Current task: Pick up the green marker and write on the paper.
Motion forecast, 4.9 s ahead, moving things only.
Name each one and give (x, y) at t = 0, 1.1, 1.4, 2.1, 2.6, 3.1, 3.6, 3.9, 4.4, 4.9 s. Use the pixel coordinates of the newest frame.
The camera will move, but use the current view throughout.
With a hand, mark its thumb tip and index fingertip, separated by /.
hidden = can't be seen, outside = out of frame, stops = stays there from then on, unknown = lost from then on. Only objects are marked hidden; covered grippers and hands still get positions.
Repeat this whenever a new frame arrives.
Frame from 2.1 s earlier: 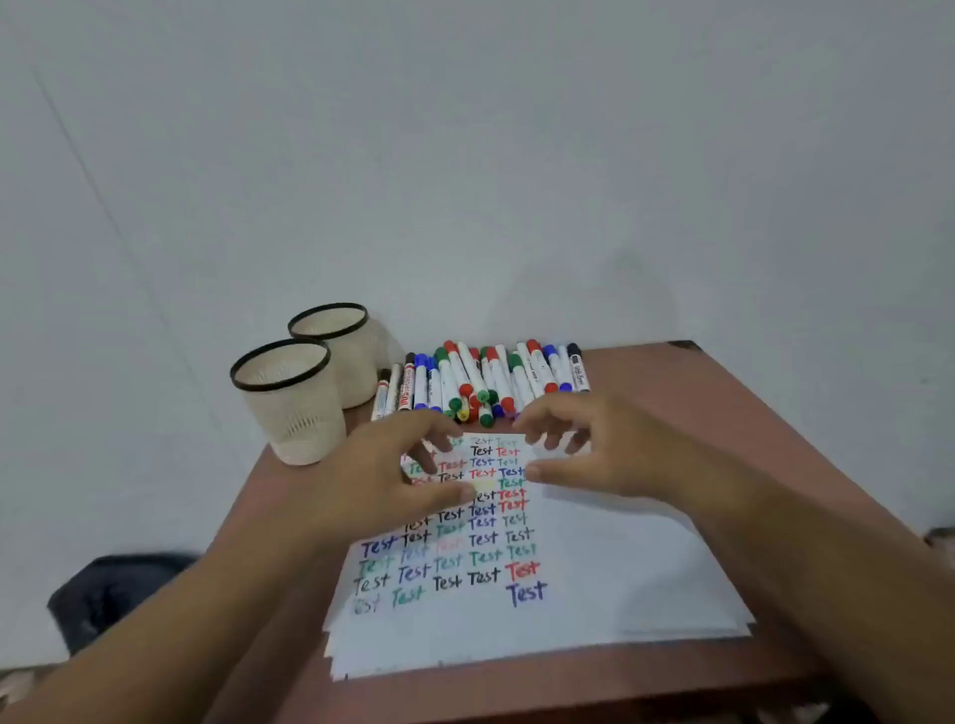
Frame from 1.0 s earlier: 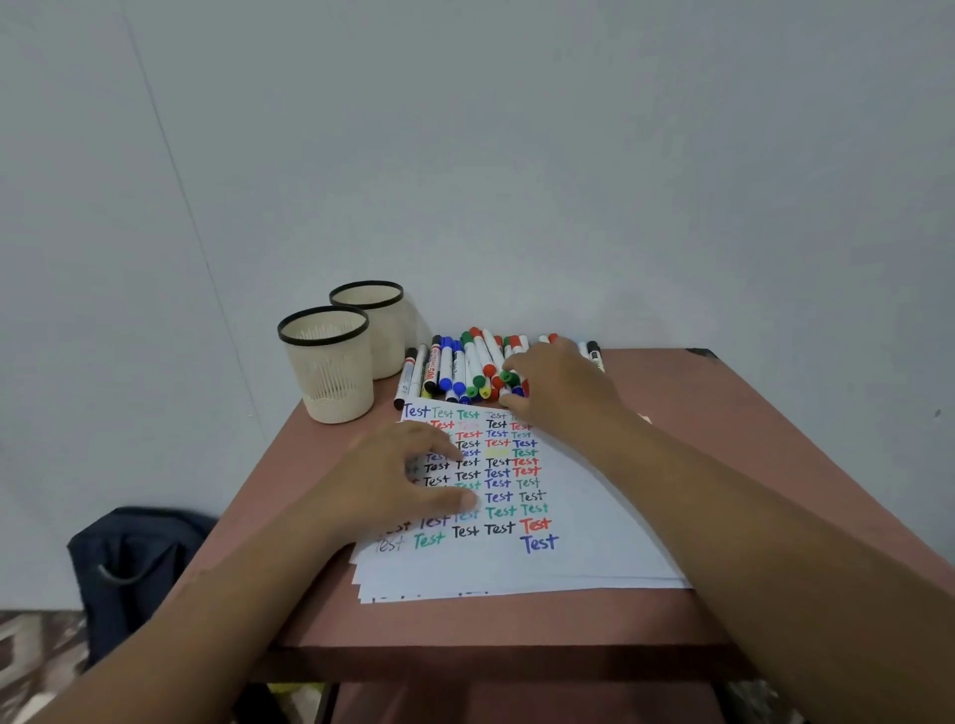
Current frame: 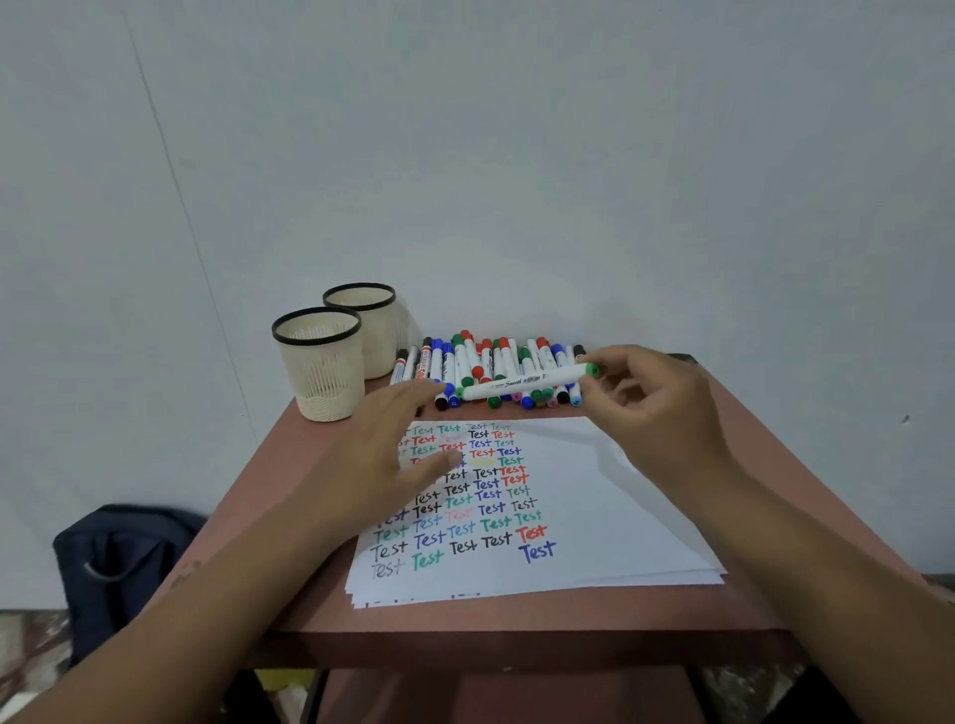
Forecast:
white marker with light green ends: (530, 382) (587, 393) (577, 383) (539, 375) (538, 376) (546, 374) (542, 377) (550, 373) stops
left hand: (460, 452)/(447, 380) (478, 458)/(474, 432) (462, 466)/(457, 453) (478, 454)/(465, 424) stops
right hand: (589, 382)/(583, 367) (563, 393)/(577, 384) (529, 406)/(549, 388) (503, 407)/(508, 396) (500, 409)/(506, 398) (508, 405)/(513, 395) (508, 410)/(512, 400) (514, 406)/(520, 396) stops

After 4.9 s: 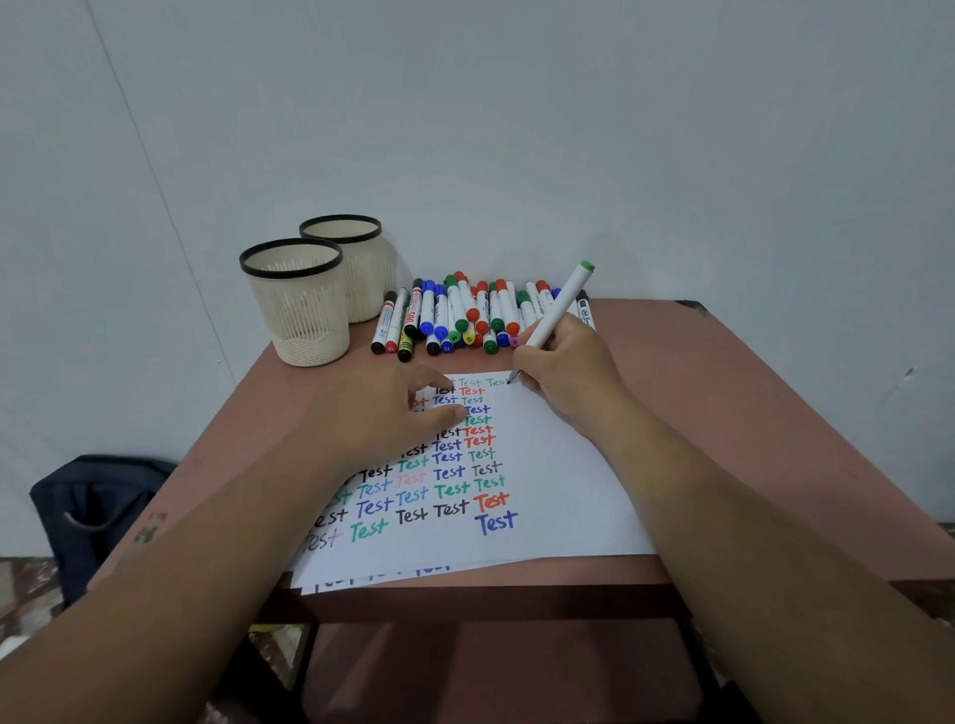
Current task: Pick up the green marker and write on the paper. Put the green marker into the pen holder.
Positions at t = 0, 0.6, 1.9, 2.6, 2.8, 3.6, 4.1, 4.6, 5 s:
white marker with light green ends: (555, 313) (564, 311) (509, 345) (547, 322) (541, 317) (372, 192) (325, 252) stops
whiteboard marker with dark green cap: (455, 303) (455, 303) (455, 303) (455, 303) (455, 303) (455, 303) (455, 303) (455, 303) (497, 293)
left hand: (470, 402)/(456, 375) (405, 385)/(425, 342) (443, 385)/(451, 365) (455, 420)/(421, 375) (456, 446)/(412, 376) (399, 427)/(384, 376) (403, 420)/(390, 372) (404, 419)/(391, 374) (402, 412)/(387, 358)
right hand: (516, 354)/(521, 341) (520, 345)/(521, 332) (477, 372)/(490, 350) (521, 332)/(529, 314) (523, 321)/(586, 272) (386, 182)/(411, 151) (357, 213)/(358, 191) (464, 333)/(448, 313) (473, 293)/(467, 274)

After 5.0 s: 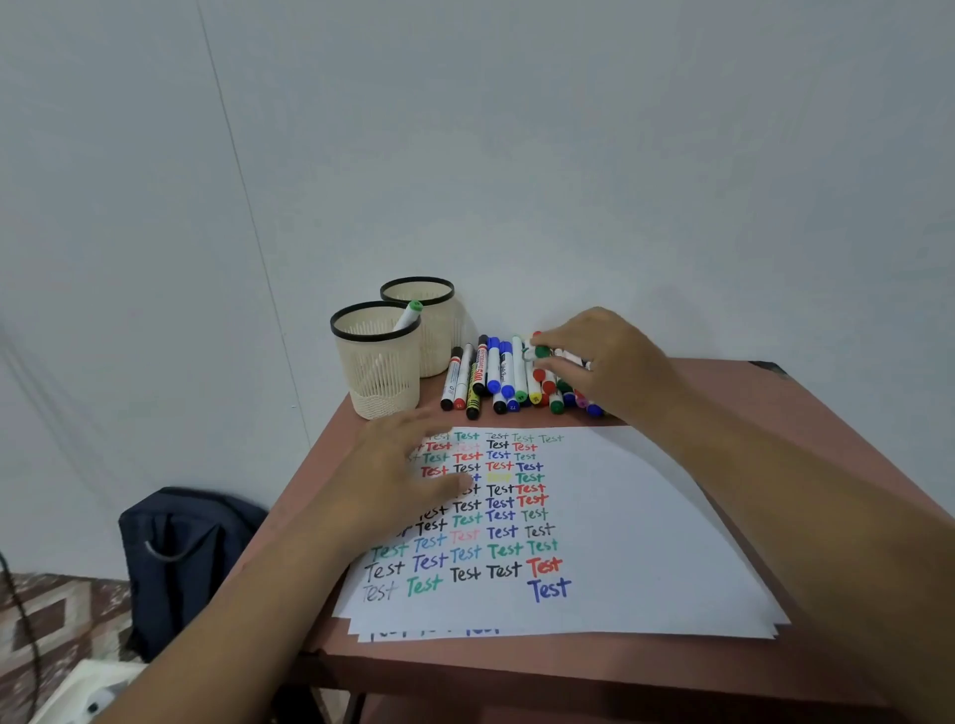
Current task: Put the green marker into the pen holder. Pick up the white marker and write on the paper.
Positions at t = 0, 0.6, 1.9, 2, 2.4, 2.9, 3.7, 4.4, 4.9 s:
whiteboard marker with dark green cap: (567, 357) (478, 415) (585, 402) (586, 402) (584, 401) (588, 401) (595, 397) stops
left hand: (475, 476)/(459, 419) (464, 441)/(465, 454) (500, 484)/(487, 444) stops
right hand: (544, 357)/(537, 338) (515, 398)/(508, 385) (556, 417)/(568, 403) (556, 421)/(567, 407) (555, 418)/(565, 403) (557, 420)/(570, 404) (565, 414)/(575, 403) stops

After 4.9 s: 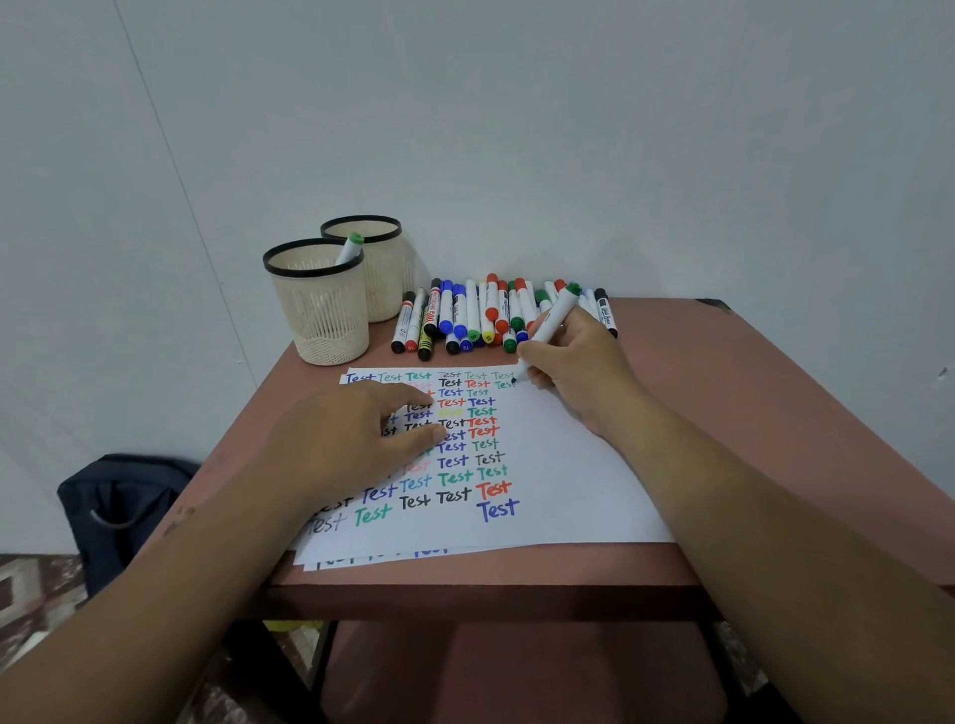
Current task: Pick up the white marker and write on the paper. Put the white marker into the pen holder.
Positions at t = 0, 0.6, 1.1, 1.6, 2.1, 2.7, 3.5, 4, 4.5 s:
whiteboard marker with dark green cap: (549, 325) (551, 315) (502, 343) (475, 369) (466, 380) (464, 385) (422, 206) (359, 187) (327, 251)
left hand: (450, 420)/(436, 385) (402, 392)/(400, 381) (418, 392)/(417, 373) (426, 398)/(428, 382) (417, 394)/(419, 386) (410, 393)/(414, 389) (421, 404)/(385, 365) stops
right hand: (520, 347)/(528, 335) (531, 327)/(552, 299) (505, 347)/(512, 329) (488, 374)/(492, 356) (473, 396)/(485, 374) (461, 403)/(479, 388) (427, 222)/(401, 120) (362, 193)/(382, 129) (427, 263)/(397, 244)

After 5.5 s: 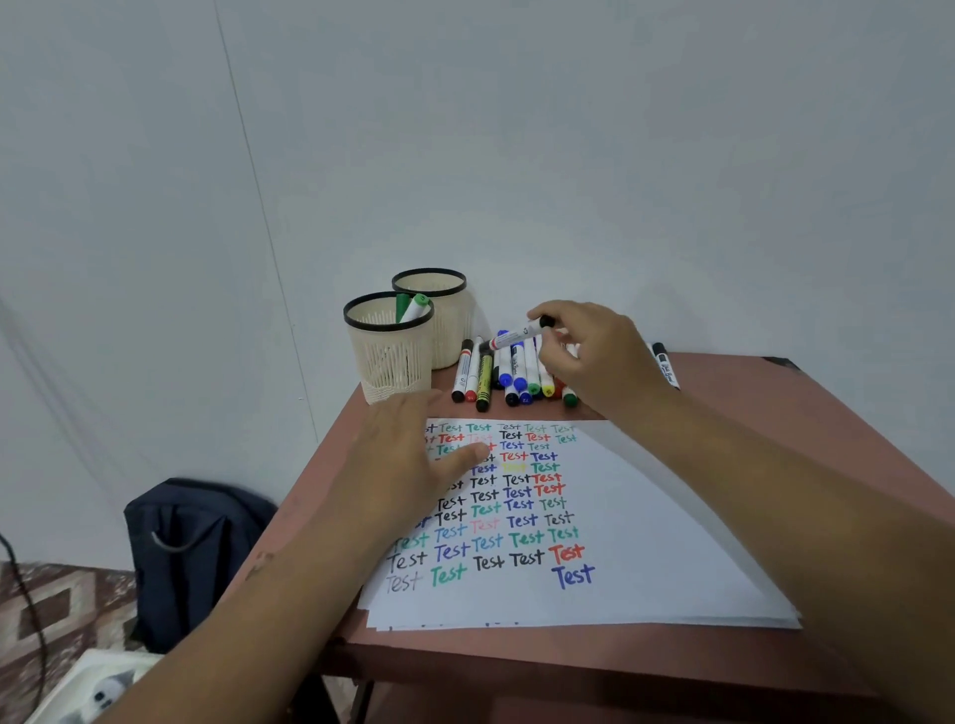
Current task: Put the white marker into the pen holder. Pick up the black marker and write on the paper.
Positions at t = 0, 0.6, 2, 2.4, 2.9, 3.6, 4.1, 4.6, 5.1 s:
black-capped marker with red band: (518, 334) (504, 395) (609, 389) (612, 388) (615, 387) (613, 386) (618, 384) (629, 380) (626, 382)
left hand: (487, 441)/(440, 382) (471, 423)/(458, 446) (501, 466)/(480, 449) stops
right hand: (551, 330)/(532, 317) (517, 373)/(504, 385) (573, 407)/(588, 396) (576, 407)/(588, 396) (579, 403)/(591, 394) (576, 408)/(589, 397) (580, 406)/(591, 394) (593, 399)/(603, 392) (587, 405)/(600, 397)

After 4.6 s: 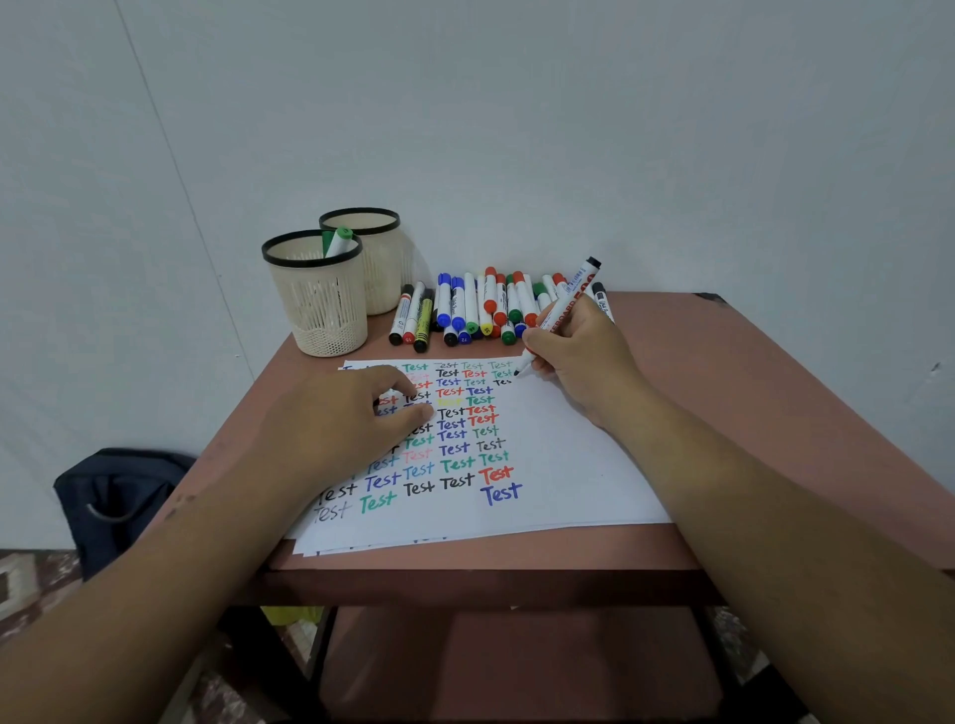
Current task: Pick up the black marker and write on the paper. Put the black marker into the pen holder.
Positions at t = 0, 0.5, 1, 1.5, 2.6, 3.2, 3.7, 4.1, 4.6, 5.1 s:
black-capped marker with red band: (561, 311) (558, 312) (556, 314) (561, 308) (483, 357) (479, 367) (456, 371) (466, 221) (361, 153) (329, 229)
left hand: (436, 399)/(418, 386) (436, 398)/(417, 385) (438, 399)/(419, 384) (388, 383)/(400, 361) (413, 385)/(423, 371) (407, 383)/(416, 376) (414, 378)/(421, 377) (440, 403)/(394, 356) (432, 392)/(392, 363) (432, 393)/(394, 360)
right hand: (528, 332)/(538, 325) (522, 337)/(535, 330) (520, 338)/(531, 329) (529, 320)/(565, 281) (487, 366)/(501, 347) (472, 384)/(488, 366) (473, 373)/(467, 351) (473, 256)/(452, 161) (363, 179)/(371, 79) (402, 256)/(385, 225)

